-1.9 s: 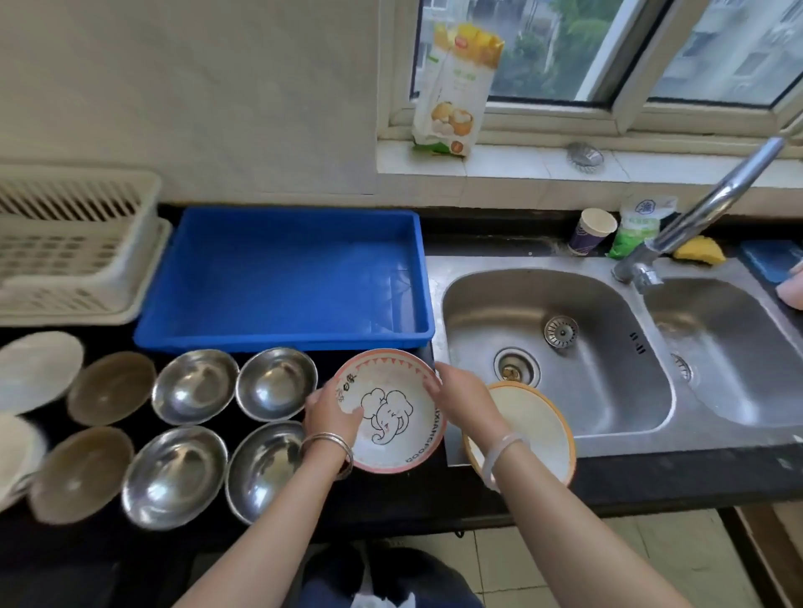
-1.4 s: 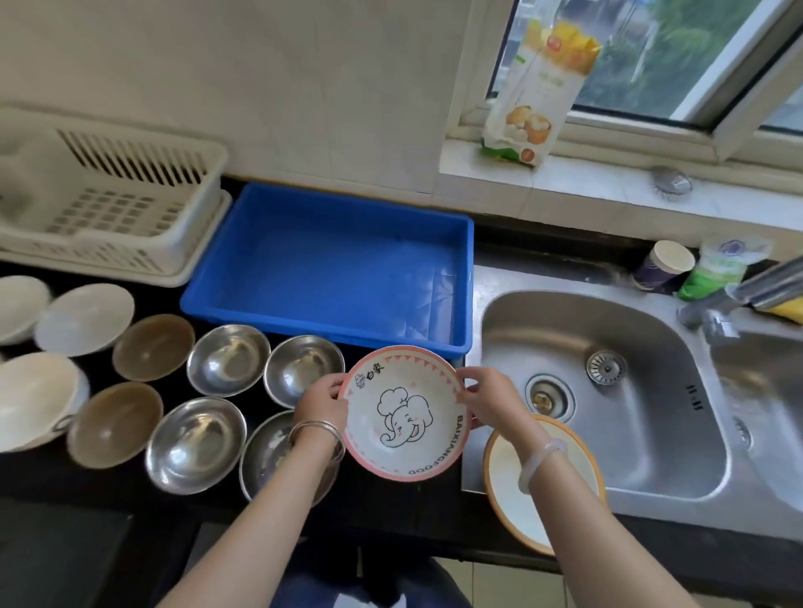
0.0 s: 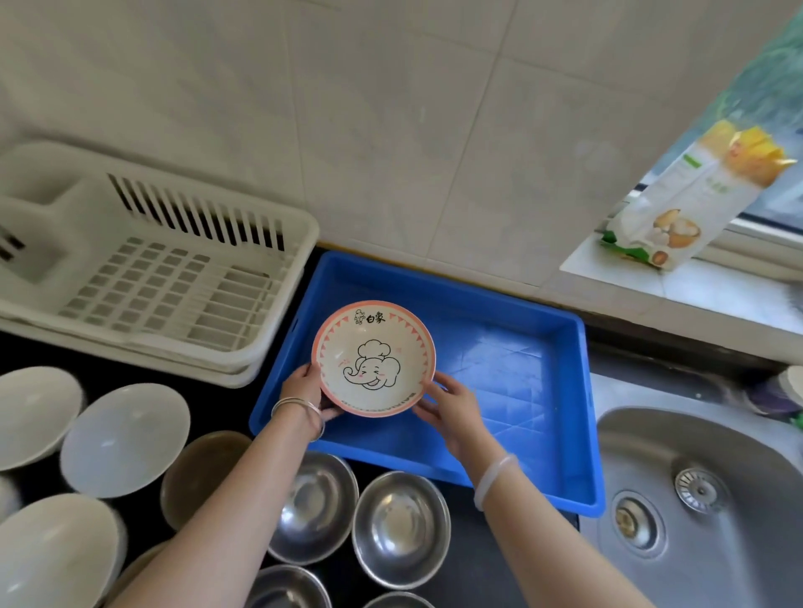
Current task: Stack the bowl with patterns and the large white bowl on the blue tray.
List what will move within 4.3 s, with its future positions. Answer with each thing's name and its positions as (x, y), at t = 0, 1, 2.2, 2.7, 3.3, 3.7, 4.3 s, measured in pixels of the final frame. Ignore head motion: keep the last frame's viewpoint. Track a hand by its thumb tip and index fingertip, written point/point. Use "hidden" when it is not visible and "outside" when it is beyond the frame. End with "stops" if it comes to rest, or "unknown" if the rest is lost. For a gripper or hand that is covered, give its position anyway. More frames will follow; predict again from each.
elephant-patterned bowl with pink rim: (374, 359) (368, 322) (375, 361) stops
large white bowl with orange rim: hidden hidden outside outside (454, 393) (379, 317) (370, 312)
left hand: (323, 363)/(327, 359) (331, 344)/(334, 341) outside outside/(612, 578) (391, 396)/(392, 388) (329, 325)/(331, 317) (323, 322)/(323, 309)
right hand: (420, 378)/(420, 370) (409, 343)/(404, 342) outside outside (507, 388)/(503, 383) (429, 315)/(419, 321) (419, 317)/(413, 323)

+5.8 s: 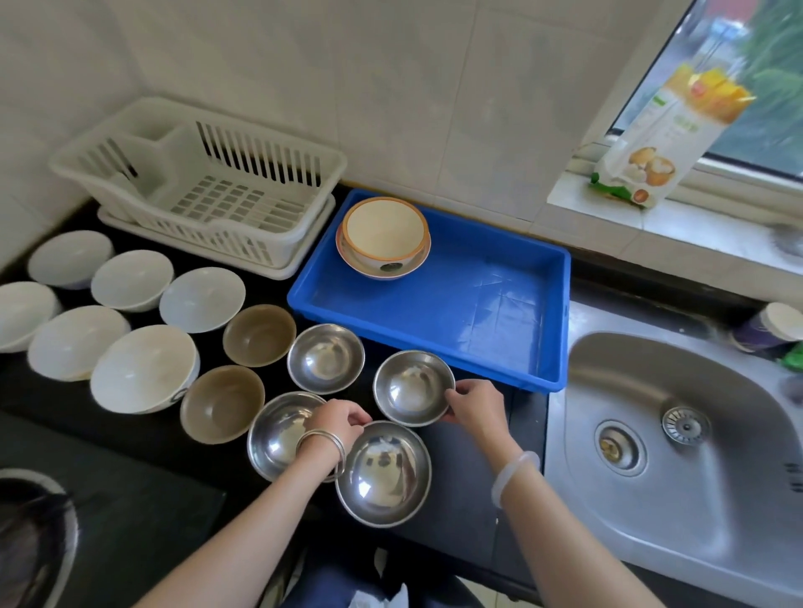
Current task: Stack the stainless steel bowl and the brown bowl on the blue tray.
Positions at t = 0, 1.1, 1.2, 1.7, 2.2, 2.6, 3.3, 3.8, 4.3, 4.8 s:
stainless steel bowl: (413, 387) (422, 425) (422, 424) (438, 364) (462, 287) (463, 288) (463, 253) stops
stainless steel bowl: (383, 473) (403, 454) (402, 453) (423, 402) (454, 321) (458, 321) (457, 282) (458, 279) stops
stainless steel bowl: (284, 434) (284, 434) (284, 434) (284, 434) (284, 434) (284, 434) (284, 434) (284, 434) (284, 434) (301, 433)
left hand: (361, 426)/(372, 424) (380, 415)/(383, 409) (380, 415)/(382, 408) (397, 361)/(397, 351) (429, 286)/(430, 281) (435, 288)/(434, 283) (441, 266)/(439, 270) (440, 259)/(439, 264) (405, 306)/(405, 302) (285, 453)/(281, 433)
right hand: (455, 397)/(444, 404) (457, 426)/(465, 428) (455, 425)/(455, 426) (475, 364)/(474, 371) (496, 284)/(496, 292) (492, 291)/(492, 299) (490, 259)/(489, 267) (491, 257)/(486, 267) (466, 300)/(457, 305) (356, 365)/(366, 353)

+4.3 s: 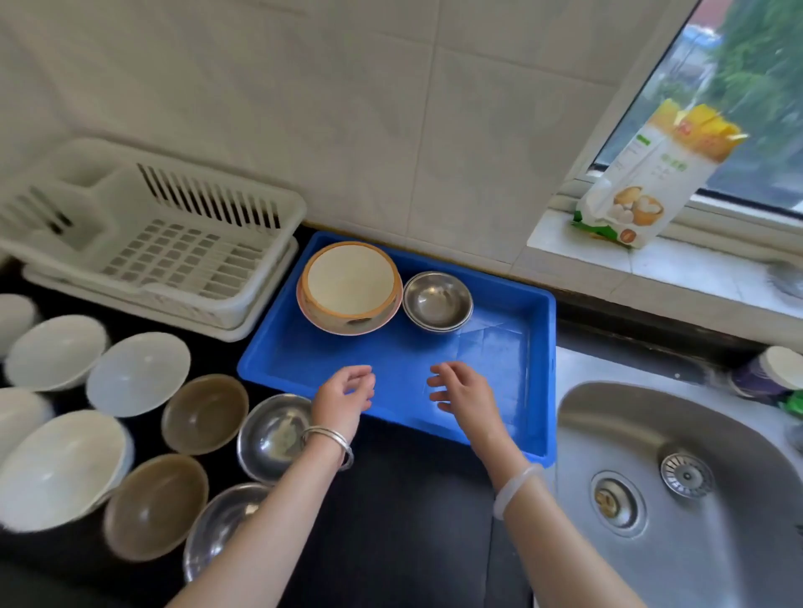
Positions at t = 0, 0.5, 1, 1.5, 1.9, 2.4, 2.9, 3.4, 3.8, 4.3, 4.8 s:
stainless steel bowl: (276, 438) (284, 436) (289, 446) (264, 524) (273, 525) (303, 456) (432, 315) (442, 291) stops
stainless steel bowl: (223, 529) (241, 549) (252, 551) (277, 569) (280, 573) (311, 502) hidden hidden hidden hidden (436, 320)
left hand: (369, 378)/(370, 370) (226, 572)/(222, 548) (213, 588)/(208, 563) (214, 550)/(227, 534) (232, 551)/(228, 536) (256, 471)/(253, 456) (395, 319)/(401, 311) (411, 300)/(412, 302) (423, 313)/(406, 290) (413, 325)/(400, 310) (260, 454)/(252, 428)
right hand: (439, 367)/(429, 374) (316, 446)/(330, 426) (341, 454)/(321, 452) (317, 503)/(303, 507) (314, 504)/(318, 486) (345, 441)/(339, 434) (466, 322)/(463, 320) (476, 298)/(467, 296) (468, 299)/(460, 304) (473, 312)/(473, 305) (325, 407)/(313, 414)

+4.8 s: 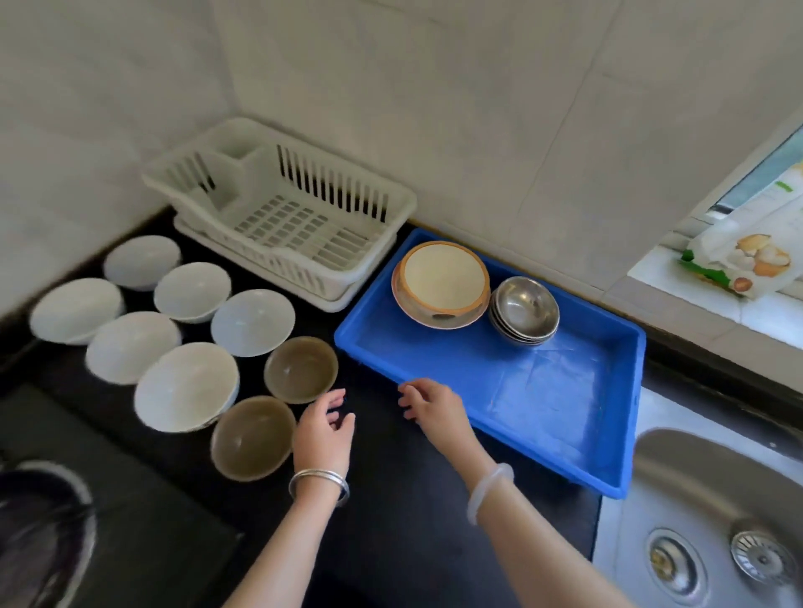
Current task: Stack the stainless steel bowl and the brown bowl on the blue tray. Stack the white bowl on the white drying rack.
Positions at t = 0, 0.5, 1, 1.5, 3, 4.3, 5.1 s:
brown bowl: (301, 369) (299, 370) (277, 404) (275, 439) (572, 373) (587, 342) (587, 342)
brown bowl: (252, 438) (257, 438) (280, 456) (285, 473) hidden hidden (567, 360)
left hand: (349, 413)/(345, 390) (244, 474)/(204, 452) (252, 469)/(238, 443) (247, 458)/(249, 442) (545, 377)/(550, 367) (558, 359)/(548, 353) (240, 400)/(226, 377)
right hand: (408, 387)/(396, 391) (327, 380)/(324, 379) (316, 396)/(309, 395) (310, 424)/(310, 419) (583, 400)/(588, 391) (607, 371)/(603, 373) (321, 351)/(318, 358)

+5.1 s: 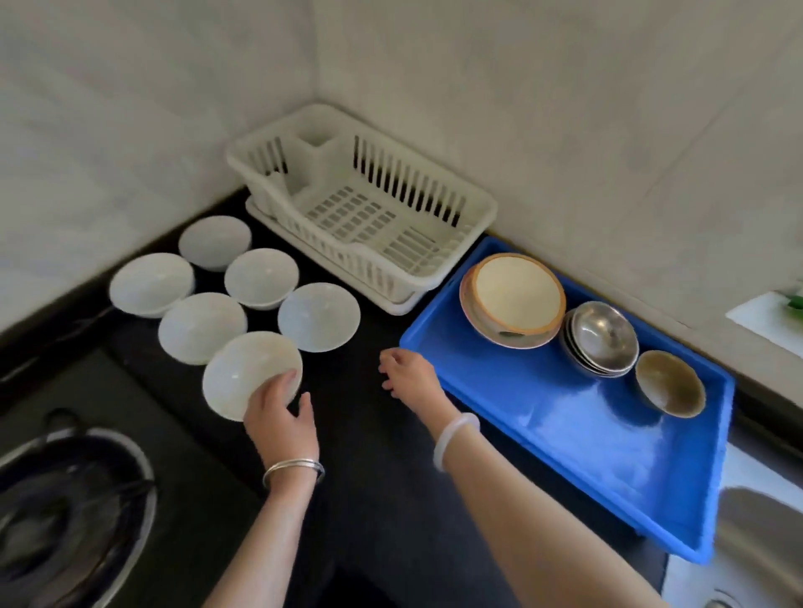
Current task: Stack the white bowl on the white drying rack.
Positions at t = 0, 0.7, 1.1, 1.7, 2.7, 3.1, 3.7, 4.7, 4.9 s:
small white bowl: (319, 316) (325, 307) (254, 353) (256, 376) (306, 220) (347, 174) stops
white bowl with dark marking: (250, 374) (262, 378) (260, 401) (253, 400) (319, 263) (355, 210) (357, 213) (345, 204) (345, 204)
left hand: (306, 397)/(293, 372) (229, 414)/(208, 398) (204, 400)/(208, 392) (218, 402)/(217, 390) (261, 231)/(266, 224) (316, 178)/(319, 182) (322, 189)/(325, 188) (280, 185)/(284, 182) (233, 252)/(232, 239)
right hand: (385, 355)/(378, 362) (352, 329)/(350, 314) (297, 349)/(290, 351) (293, 366)/(293, 362) (343, 225)/(342, 216) (376, 180)/(377, 182) (379, 187)/(379, 189) (332, 169)/(324, 182) (296, 229)/(293, 242)

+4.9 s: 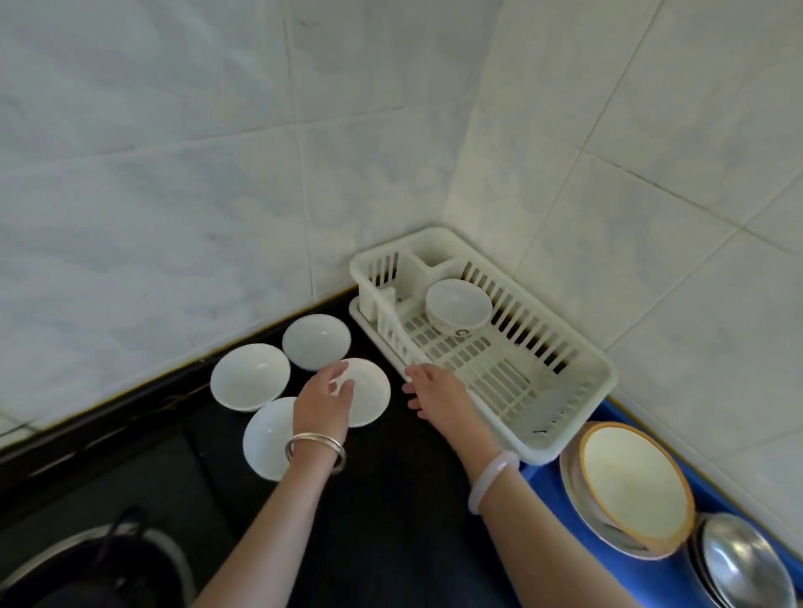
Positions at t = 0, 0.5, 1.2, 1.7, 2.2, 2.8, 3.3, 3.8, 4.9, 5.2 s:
small white bowl: (361, 391) (354, 392) (298, 415) (285, 434) (286, 437) (436, 333) (528, 354) (524, 362) stops
small white bowl: (271, 438) (285, 439) (276, 458) (288, 473) (289, 477) (434, 374) (525, 386) (521, 392) stops
left hand: (348, 379)/(349, 361) (271, 469)/(234, 433) (234, 453)/(240, 438) (256, 458)/(242, 440) (258, 460)/(245, 434) (405, 343)/(400, 315) (500, 364)/(503, 346) (503, 370)/(499, 352) (347, 366)/(345, 346) (245, 396)/(225, 374)
right hand: (412, 365)/(403, 372) (373, 415)/(374, 416) (334, 420)/(329, 420) (323, 432)/(318, 436) (303, 426)/(311, 411) (475, 311)/(468, 327) (551, 333)/(549, 348) (540, 345)/(546, 356) (418, 351)/(408, 354) (352, 360)/(352, 371)

